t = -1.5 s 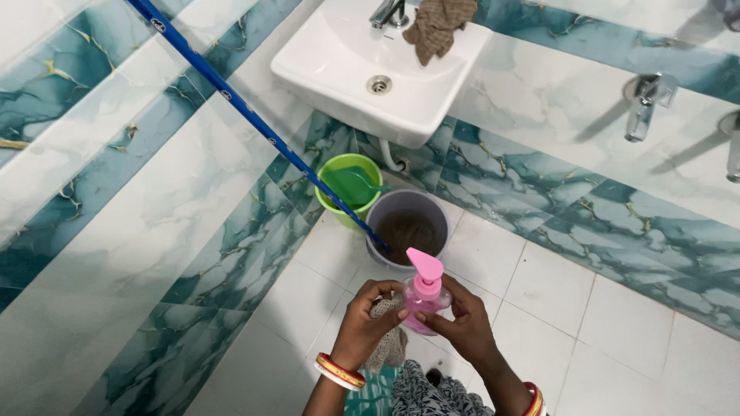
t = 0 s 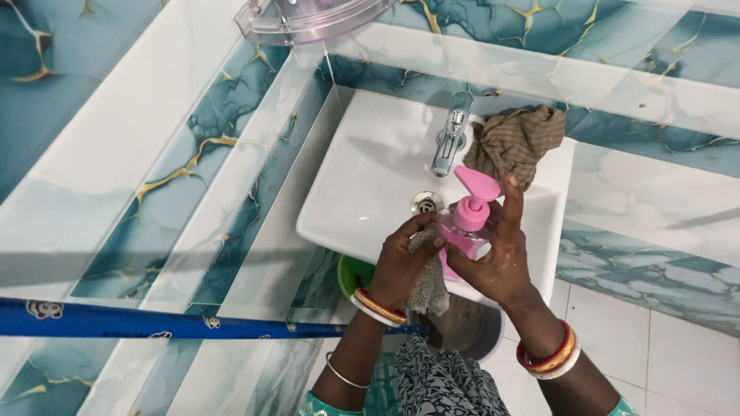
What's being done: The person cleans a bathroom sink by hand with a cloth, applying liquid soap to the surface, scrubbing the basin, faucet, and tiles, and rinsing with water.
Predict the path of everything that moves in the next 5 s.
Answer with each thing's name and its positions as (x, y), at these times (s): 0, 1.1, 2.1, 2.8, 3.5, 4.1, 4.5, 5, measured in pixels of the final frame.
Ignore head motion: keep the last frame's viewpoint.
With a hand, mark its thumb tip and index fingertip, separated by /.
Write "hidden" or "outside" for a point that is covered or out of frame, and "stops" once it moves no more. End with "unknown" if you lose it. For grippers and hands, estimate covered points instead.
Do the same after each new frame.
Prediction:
pink soap pump bottle: (465, 235) (451, 259) (389, 236) (529, 281) (522, 263) (498, 249) (485, 250) (477, 266)
beige mesh scrub cloth: (427, 277) (427, 291) (376, 271) (486, 343) (477, 331) (442, 313) (435, 309) (430, 311)
left hand: (442, 238)/(443, 219) (433, 240)/(442, 232) (373, 222)/(375, 208) (538, 312)/(515, 262) (541, 302)/(509, 244) (498, 290)/(479, 242) (492, 282)/(473, 255) (486, 287)/(467, 269)
right hand: (448, 243)/(511, 175) (439, 211)/(463, 185) (368, 190)/(382, 161) (504, 223)/(527, 196) (497, 241)/(536, 174) (482, 228)/(536, 165) (479, 212)/(512, 151) (472, 217)/(494, 185)

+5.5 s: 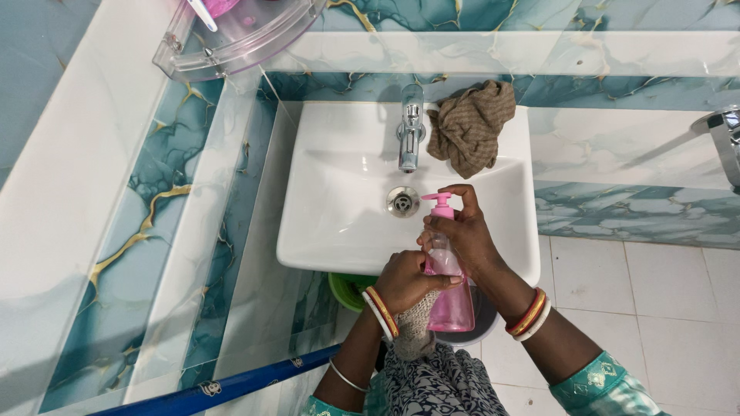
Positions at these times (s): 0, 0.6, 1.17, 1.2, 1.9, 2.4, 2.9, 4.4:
pink soap pump bottle: (445, 272) (444, 280) (450, 249) (451, 249) (429, 227) (421, 227) (415, 228) (413, 225)
beige mesh scrub cloth: (415, 324) (413, 327) (418, 313) (418, 313) (414, 294) (410, 293) stops
left hand: (458, 285)/(442, 280) (451, 287)/(437, 284) (461, 279)/(439, 252) (461, 279)/(439, 254) (442, 246)/(421, 220) (434, 245)/(416, 204) (431, 244)/(411, 211) (431, 243)/(408, 230)
right hand: (430, 221)/(441, 194) (427, 227)/(436, 201) (440, 248)/(456, 178) (441, 251)/(458, 179) (412, 212)/(440, 182) (407, 217)/(430, 191) (399, 223)/(421, 196) (395, 217)/(410, 188)

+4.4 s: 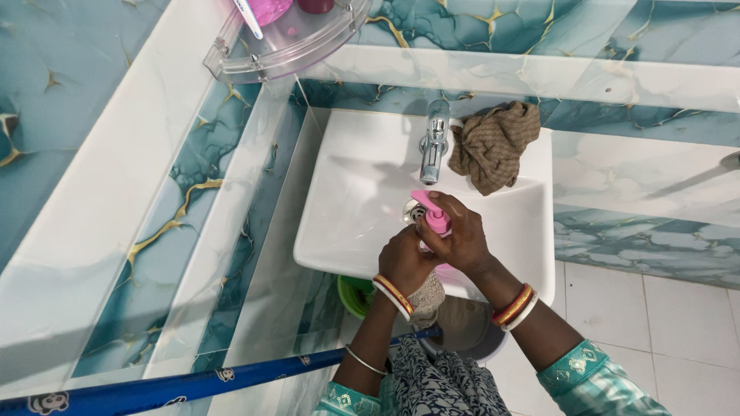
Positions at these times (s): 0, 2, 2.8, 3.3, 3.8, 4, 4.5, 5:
pink soap pump bottle: (436, 233) outside outside stops
beige mesh scrub cloth: (425, 298) (356, 213) (474, 255) (549, 266) (607, 305) (580, 300) (505, 261) (411, 229)
brown ribbed cloth: (494, 143) (494, 143) (527, 177) (602, 210) outside outside (721, 203) (721, 203)
left hand: (452, 253)/(430, 238) (346, 162)/(340, 154) (505, 215)/(468, 168) (582, 216)/(585, 195) (643, 261)/(659, 206) (614, 259)/(626, 213) (494, 204)/(497, 194) (411, 179)/(414, 176)
right hand: (419, 224)/(436, 197) outside (574, 172)/(576, 166) (662, 226)/(676, 201) outside outside (579, 209)/(580, 196) (428, 142)/(434, 115)

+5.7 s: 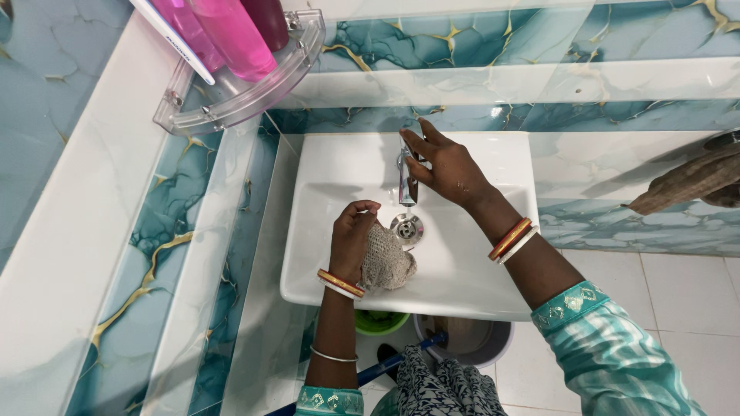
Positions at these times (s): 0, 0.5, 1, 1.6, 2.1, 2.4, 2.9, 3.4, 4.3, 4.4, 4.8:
beige mesh scrub cloth: (386, 259) (384, 260) (390, 256) (389, 261) (399, 260) (396, 263) (440, 253) (330, 231) (443, 245) (438, 249) (362, 216)
left hand: (375, 211)/(378, 206) (374, 213)/(378, 209) (378, 211)/(382, 207) (373, 218)/(374, 213) (383, 221)/(387, 214) (378, 221)/(381, 215) (410, 228)/(413, 220) (330, 244)/(330, 237) (336, 252)/(332, 242) (340, 251)/(337, 240) (354, 240)/(348, 232)
right hand: (407, 162)/(404, 130) (392, 166)/(385, 144) (386, 159)/(390, 150) (419, 206)/(413, 210) (448, 130)/(436, 126) (403, 138)/(397, 127) (432, 245)/(432, 219) (346, 266)/(336, 237) (446, 273)/(430, 243) (438, 277)/(427, 244) (370, 245)/(359, 216)

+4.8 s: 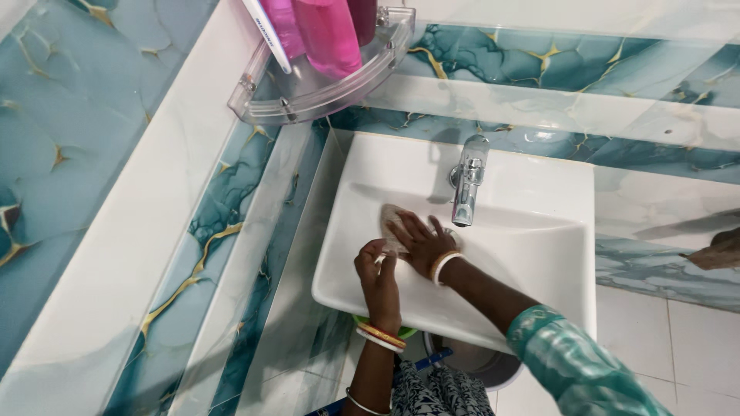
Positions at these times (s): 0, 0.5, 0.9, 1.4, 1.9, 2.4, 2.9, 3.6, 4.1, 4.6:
beige mesh scrub cloth: (397, 224) (361, 246) (377, 202) (379, 158) (400, 146) (391, 143) (360, 154) (498, 183) (494, 179) (556, 178)
left hand: (392, 252)/(385, 242) (393, 246)/(378, 231) (392, 206)/(367, 193) (361, 175)/(358, 163) (361, 175)/(360, 165) (355, 179)/(356, 170) (346, 182)/(350, 172) (452, 203)/(471, 195) (452, 209)/(460, 196) (509, 214)/(498, 198)
right hand: (402, 256)/(393, 223) (380, 283)/(367, 253) (398, 209)/(389, 189) (375, 189)/(377, 157) (388, 177)/(395, 149) (379, 169)/(385, 145) (354, 181)/(350, 152) (496, 203)/(493, 175) (500, 208)/(489, 171) (546, 212)/(549, 172)

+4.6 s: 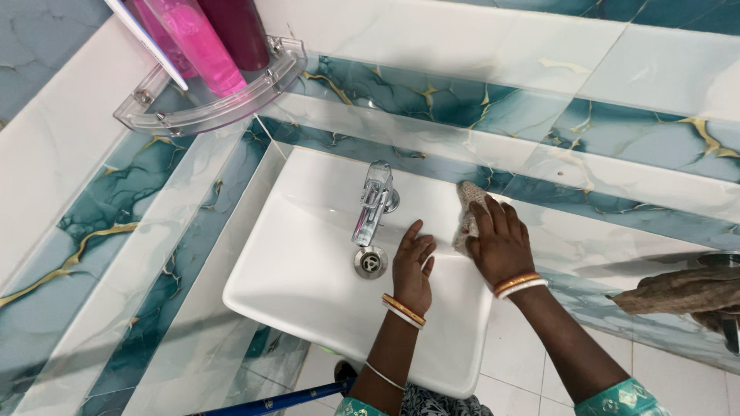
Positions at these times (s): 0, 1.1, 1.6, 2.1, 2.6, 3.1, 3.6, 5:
beige mesh scrub cloth: (471, 210) (430, 225) (444, 224) (436, 230) (429, 238) (421, 244) (490, 232) (393, 249)
left hand: (422, 241)/(419, 224) (421, 249)/(391, 226) (427, 256)/(412, 232) (429, 249)/(417, 241) (467, 257)/(449, 244) (470, 272)/(442, 256) (508, 266)/(490, 256) (402, 302)/(389, 285)
right hand: (460, 243)/(464, 204) (415, 258)/(400, 227) (420, 249)/(417, 208) (424, 265)/(408, 228) (439, 274)/(423, 250) (446, 283)/(424, 256) (502, 266)/(494, 245) (396, 291)/(387, 253)

